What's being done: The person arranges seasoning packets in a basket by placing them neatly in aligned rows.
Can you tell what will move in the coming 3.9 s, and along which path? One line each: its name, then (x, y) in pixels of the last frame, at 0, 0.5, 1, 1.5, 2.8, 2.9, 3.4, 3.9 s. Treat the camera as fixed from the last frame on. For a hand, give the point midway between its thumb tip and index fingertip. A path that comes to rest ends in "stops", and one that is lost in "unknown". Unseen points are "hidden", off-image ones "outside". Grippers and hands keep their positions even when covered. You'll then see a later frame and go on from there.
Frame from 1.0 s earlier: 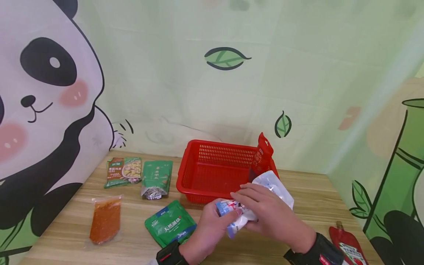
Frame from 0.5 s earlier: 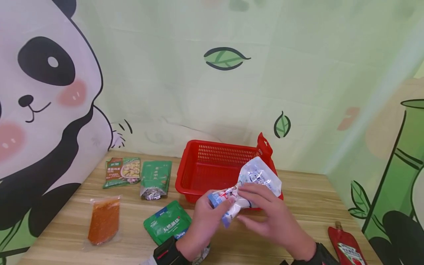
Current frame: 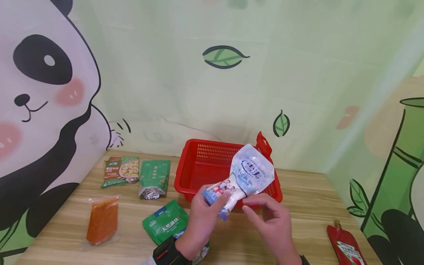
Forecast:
white and blue salt pouch: (242, 181) (243, 183) (251, 192) (253, 191) (261, 192) (261, 192) (256, 184) (249, 165)
left hand: (221, 183) (224, 189) (230, 195) (231, 194) (208, 193) stops
right hand: (241, 197) (245, 183) (245, 178) (248, 176) (257, 176) (257, 176) (252, 168) (244, 152)

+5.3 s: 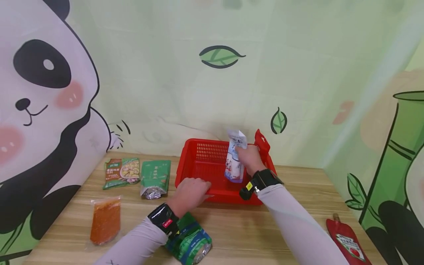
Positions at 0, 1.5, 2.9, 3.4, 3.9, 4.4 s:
white and blue salt pouch: (235, 158) (232, 166) (236, 162) (239, 161) stops
right hand: (233, 146) (229, 161) (229, 167) (232, 165) stops

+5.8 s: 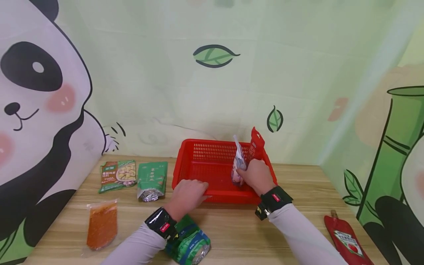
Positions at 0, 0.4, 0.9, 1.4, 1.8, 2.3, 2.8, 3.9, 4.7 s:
left hand: (205, 191) (205, 191) (204, 191) (204, 191) (204, 191) (204, 191) (200, 189) (169, 198) (167, 196)
right hand: (236, 169) (234, 175) (236, 183) (235, 194) (237, 196) (239, 192) stops

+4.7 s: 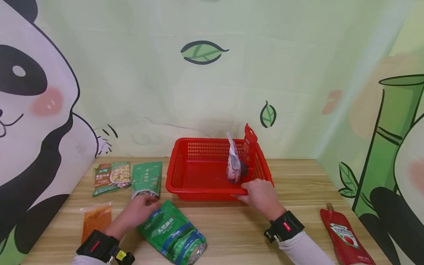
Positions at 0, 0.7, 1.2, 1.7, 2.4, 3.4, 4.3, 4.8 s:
green salt pouch with blue stripe: (173, 233) (173, 231) (172, 231) (171, 230) (174, 232) (190, 219) (202, 207) (208, 203)
left hand: (162, 197) (169, 199) (170, 204) (171, 210) (176, 209) (192, 200) (199, 190) (204, 190)
right hand: (234, 191) (235, 192) (235, 191) (235, 191) (235, 192) (232, 191) (212, 196) (199, 209)

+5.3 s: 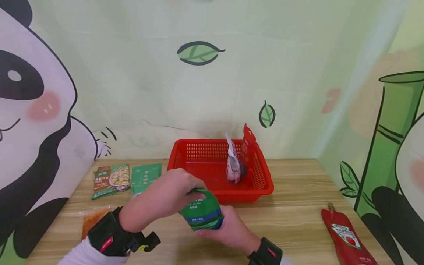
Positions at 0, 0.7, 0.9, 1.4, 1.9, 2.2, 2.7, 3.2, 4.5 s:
green salt pouch with blue stripe: (202, 210) (208, 201) (209, 194) (215, 181) (210, 177) (200, 171) (198, 173) (198, 173) (204, 155)
left hand: (204, 193) (201, 175) (199, 179) (208, 184) (218, 180) (216, 181) (204, 179) (199, 176) (204, 158)
right hand: (196, 210) (199, 201) (201, 196) (206, 188) (205, 189) (200, 189) (198, 194) (222, 189) (235, 193)

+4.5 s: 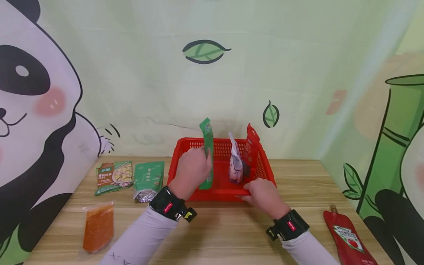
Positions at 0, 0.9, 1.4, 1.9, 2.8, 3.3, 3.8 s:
green salt pouch with blue stripe: (207, 154) (214, 160) (216, 161) (220, 160) (226, 159) stops
left hand: (208, 157) (213, 155) (214, 155) (218, 156) (229, 163) (233, 168) (232, 165)

